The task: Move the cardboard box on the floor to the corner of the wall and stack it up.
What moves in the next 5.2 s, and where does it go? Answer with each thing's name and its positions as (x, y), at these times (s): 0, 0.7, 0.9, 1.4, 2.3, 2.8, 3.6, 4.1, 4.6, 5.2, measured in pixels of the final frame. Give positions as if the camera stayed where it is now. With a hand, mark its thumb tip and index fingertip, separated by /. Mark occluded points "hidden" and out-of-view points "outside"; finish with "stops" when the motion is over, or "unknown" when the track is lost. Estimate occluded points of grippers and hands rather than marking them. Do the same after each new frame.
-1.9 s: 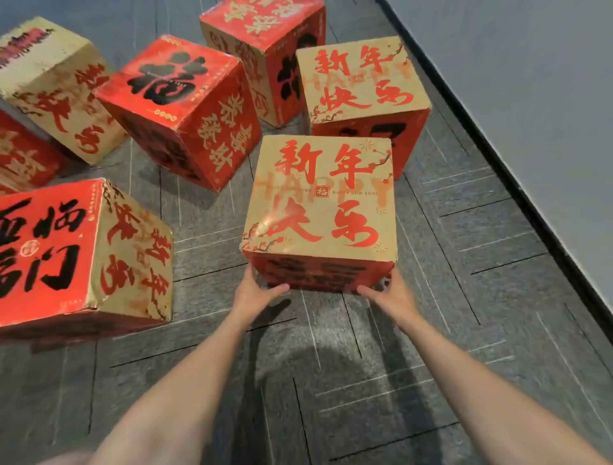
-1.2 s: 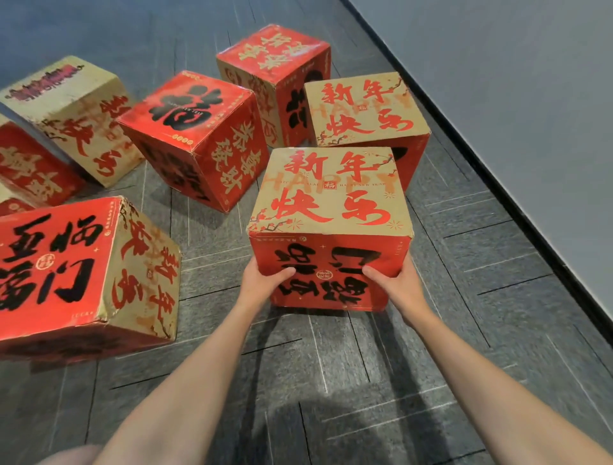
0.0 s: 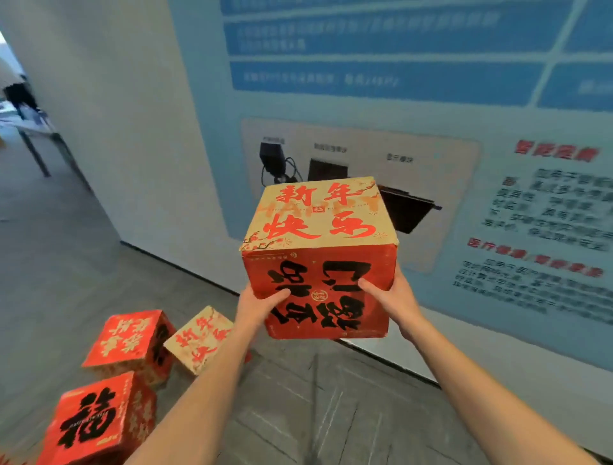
gold-topped red cardboard box: (321, 257) outside hidden hidden outside outside outside outside outside outside
left hand: (291, 292)/(275, 278) outside outside outside outside outside outside outside outside outside
right hand: (356, 279)/(377, 253) outside unknown

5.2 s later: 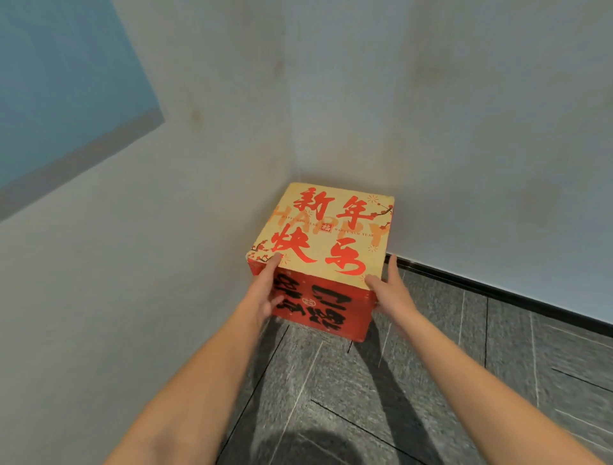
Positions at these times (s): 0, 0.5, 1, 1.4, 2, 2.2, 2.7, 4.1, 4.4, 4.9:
left hand: (285, 253)/(280, 265) (275, 239)/(272, 255) (271, 256)/(258, 248) unknown
right hand: (364, 272)/(392, 251) (342, 267)/(372, 242) (336, 246)/(348, 240) unknown

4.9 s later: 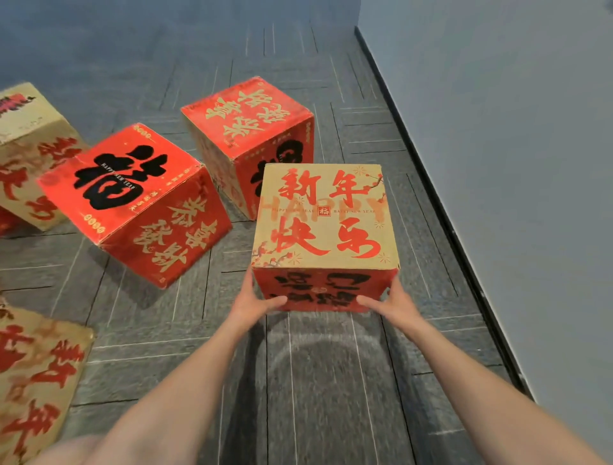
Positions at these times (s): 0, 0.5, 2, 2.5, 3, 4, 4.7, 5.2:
left hand: (289, 299)/(259, 267) (289, 283)/(267, 254) unknown
right hand: (354, 299)/(377, 269) (351, 273)/(370, 251) unknown

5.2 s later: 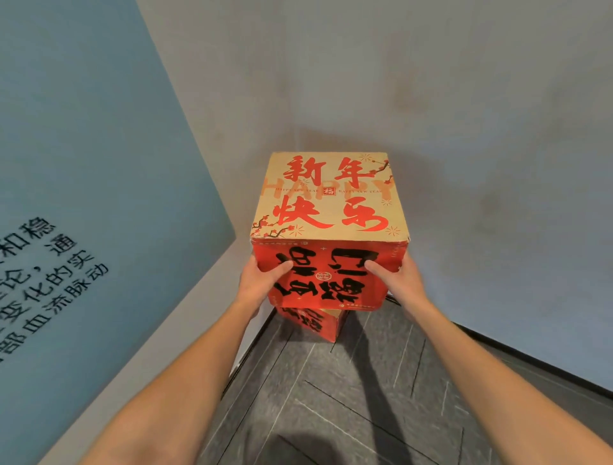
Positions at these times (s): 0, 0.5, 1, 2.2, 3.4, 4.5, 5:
gold-topped red cardboard box: (329, 230) (317, 260) (318, 269) (314, 265) (310, 263) (255, 207) hidden
left hand: (294, 262)/(275, 249) (289, 282)/(278, 269) (290, 287)/(279, 274) (271, 278)/(263, 272) (272, 275)/(260, 264) (77, 386)/(82, 345) unknown
right hand: (364, 259)/(379, 244) (346, 285)/(356, 271) (344, 292)/(356, 277) (347, 294)/(356, 275) (339, 298)/(344, 287) (122, 329)/(150, 292) unknown

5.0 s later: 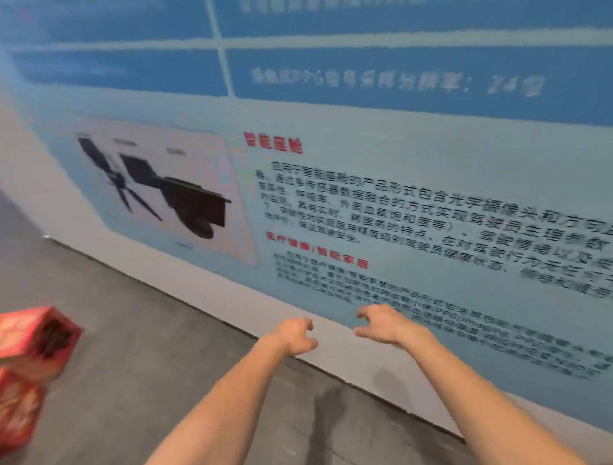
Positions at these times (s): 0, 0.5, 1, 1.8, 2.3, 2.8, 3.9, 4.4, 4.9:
red cardboard box with gold lettering on top: (38, 342) (38, 342) (38, 342) (38, 342) (38, 342) (38, 342) (13, 340) outside outside
left hand: (315, 343)/(308, 328) (68, 340)/(60, 342) (14, 291)/(2, 300) outside outside (43, 340)/(28, 362) (4, 344)/outside outside outside
right hand: (356, 329)/(358, 313) (102, 305)/(111, 295) (34, 266)/(41, 263) outside (18, 290)/(24, 290) (58, 316)/(62, 314) (15, 313)/(12, 311) outside outside

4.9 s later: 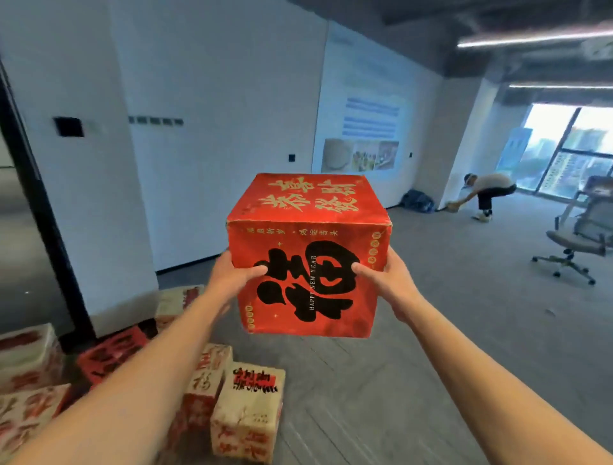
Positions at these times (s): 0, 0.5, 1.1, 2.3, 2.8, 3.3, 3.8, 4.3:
red cardboard box with gold lettering on top: (309, 255) (36, 163) hidden hidden hidden hidden hidden hidden
left hand: (268, 265)/(254, 249) outside unknown
right hand: (351, 261)/(360, 242) (83, 151)/(107, 131) unknown

